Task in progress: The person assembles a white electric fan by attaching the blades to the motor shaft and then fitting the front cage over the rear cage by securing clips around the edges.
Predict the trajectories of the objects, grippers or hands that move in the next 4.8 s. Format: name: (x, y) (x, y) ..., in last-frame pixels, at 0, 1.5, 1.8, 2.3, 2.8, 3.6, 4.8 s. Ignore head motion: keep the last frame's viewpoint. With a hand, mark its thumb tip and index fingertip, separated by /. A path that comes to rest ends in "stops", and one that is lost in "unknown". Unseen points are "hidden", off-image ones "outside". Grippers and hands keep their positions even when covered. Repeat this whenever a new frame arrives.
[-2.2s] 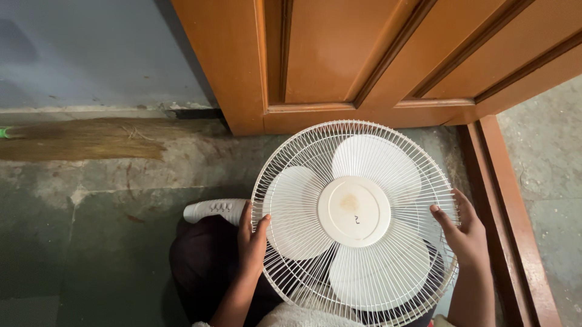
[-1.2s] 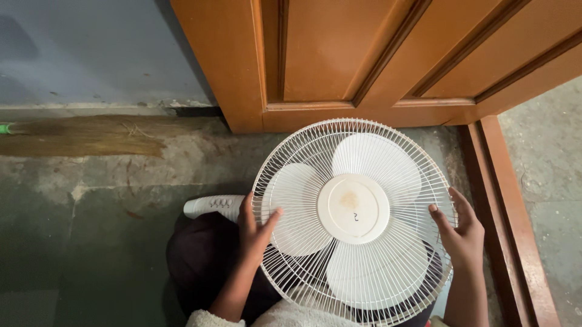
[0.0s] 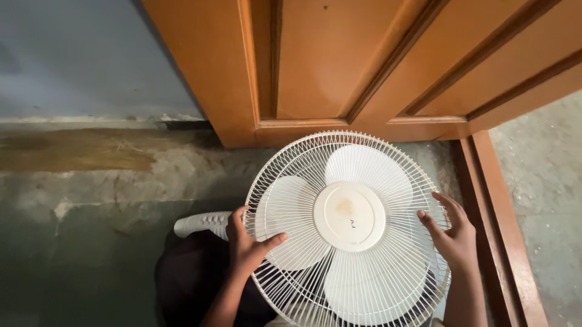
white electric fan with wire cage: (348, 227) (343, 225) (347, 217) (354, 226) (357, 233) (359, 239) (364, 239)
left hand: (284, 235)/(247, 207) (276, 219)/(254, 194) (275, 217)/(250, 197) (316, 322)/(305, 292) outside/(306, 298) outside outside
right hand: (419, 213)/(435, 194) (424, 292)/(425, 266) (413, 299)/(408, 274) (423, 308)/(417, 283) (425, 320)/(437, 296) (418, 316)/(429, 297) (406, 320)/(427, 303)

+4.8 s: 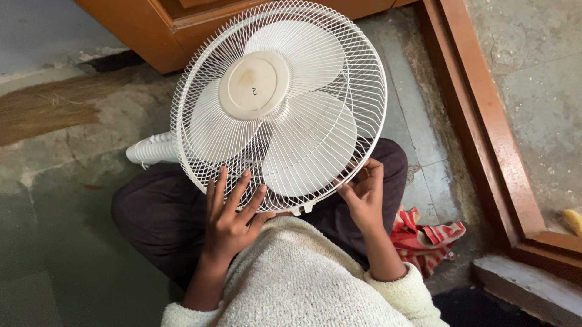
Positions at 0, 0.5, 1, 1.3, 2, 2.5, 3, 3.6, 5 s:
left hand: (275, 215)/(267, 186) (274, 213)/(265, 183) (265, 210)/(257, 177) (266, 211)/(259, 180) (268, 213)/(263, 188) (269, 215)/(264, 194) (268, 215)/(266, 198) (268, 215)/(268, 197) (260, 213)/(260, 197)
right hand: (338, 183)/(357, 164) (339, 185)/(364, 174) (300, 212)/(307, 197) (297, 215)/(300, 202) (291, 222)/(294, 209) (289, 227)/(288, 216) (291, 226)/(292, 214) (290, 228)/(291, 215) (361, 176)/(368, 158)

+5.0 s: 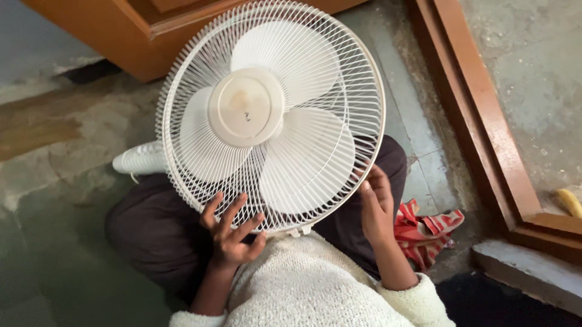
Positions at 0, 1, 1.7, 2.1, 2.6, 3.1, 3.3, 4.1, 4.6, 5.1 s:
white electric fan with wire cage: (266, 116) (262, 116) (261, 127) (261, 137) (263, 127) stops
left hand: (262, 230)/(262, 214) (311, 191)/(300, 150) (271, 189)/(258, 159) (153, 146)/(167, 143) (172, 141)/(160, 123) (152, 144)/(158, 121) (154, 147)/(159, 123) (168, 148)/(160, 122) (167, 146)/(159, 123) (167, 152)/(158, 123)
right hand: (362, 184)/(366, 164) (354, 180)/(357, 166) (348, 139)/(371, 116) (348, 144)/(369, 121) (348, 127)/(377, 94) (348, 119)/(365, 96) (350, 120)/(368, 107) (367, 124)/(382, 111) (363, 122)/(376, 109) (361, 112)/(385, 94)

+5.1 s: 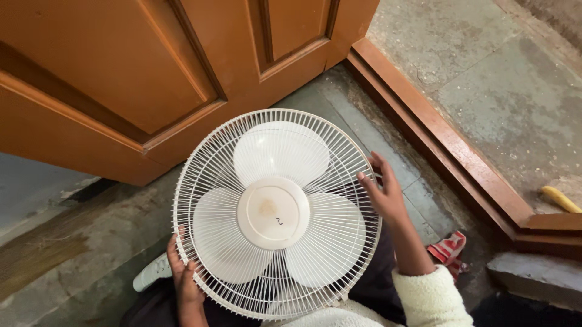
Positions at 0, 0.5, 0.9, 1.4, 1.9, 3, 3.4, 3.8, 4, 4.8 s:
white electric fan with wire cage: (276, 213) (282, 216) (288, 213) (283, 217) (278, 219) (242, 214) (235, 219) (242, 223) (238, 221) (229, 227)
left hand: (192, 261)/(176, 233) (197, 264)/(178, 231) (199, 265)/(182, 228) (193, 268)/(178, 229) (188, 277)/(175, 231) (181, 271)/(169, 230) (182, 275)/(165, 234) (181, 261)/(181, 240) (183, 270)/(192, 262) (191, 275)/(189, 266)
right hand: (358, 175)/(372, 152) (344, 174)/(362, 149) (335, 116)/(333, 121) (277, 120)/(298, 122) (232, 131)/(244, 117) (163, 196)/(174, 183) (165, 192)/(175, 183) (160, 192)/(175, 184) (158, 190)/(172, 180) (165, 191)/(177, 182)

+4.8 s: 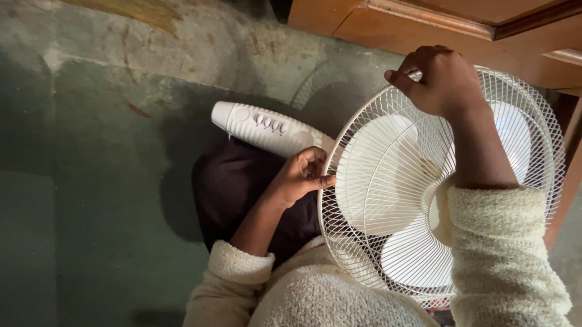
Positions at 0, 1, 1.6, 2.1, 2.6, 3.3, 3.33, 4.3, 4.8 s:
white electric fan with wire cage: (439, 189) (438, 188) (440, 185) (448, 186) (458, 194) (450, 203) (449, 205) (452, 188) (450, 192)
left hand: (335, 181)/(330, 166) (335, 199)/(327, 167) (338, 204)/(333, 162) (338, 201)/(327, 166) (342, 200)/(330, 164) (340, 204)/(333, 167) (342, 204)/(335, 165) (502, 64)/(461, 61) (496, 68)/(456, 65)
right hand: (390, 75)/(403, 75) (381, 83)/(390, 79) (320, 148)/(334, 139) (336, 127)/(349, 115) (373, 94)/(385, 98) (425, 71)/(433, 75) (428, 70)/(434, 71) (554, 57)/(534, 71) (540, 69)/(540, 71)

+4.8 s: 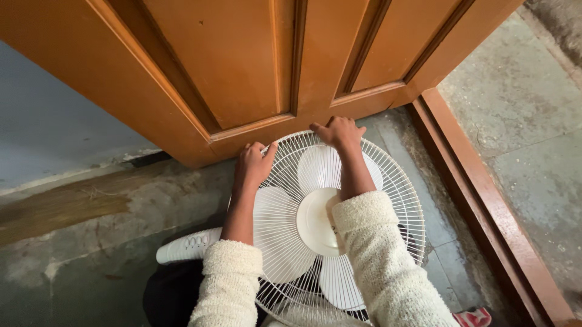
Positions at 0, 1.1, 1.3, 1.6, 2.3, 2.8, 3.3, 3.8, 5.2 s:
white electric fan with wire cage: (327, 225) (315, 220) (315, 221) (315, 221) (315, 222) (315, 220) (315, 219) (314, 218) (309, 227)
left hand: (275, 143)/(264, 151) (315, 119)/(302, 130) (315, 120)/(301, 129) (314, 120)/(300, 130) (310, 121)/(298, 133) (307, 121)/(296, 133) (308, 120)/(298, 128) (303, 122)/(293, 126) (380, 146)/(365, 152)
right hand: (312, 127)/(328, 124) (351, 125)/(357, 125) (357, 129)/(364, 142) (358, 128)/(366, 140) (266, 197)/(263, 186) (263, 190)/(258, 182) (301, 160)/(311, 128) (400, 154)/(394, 173) (368, 186)/(381, 159)

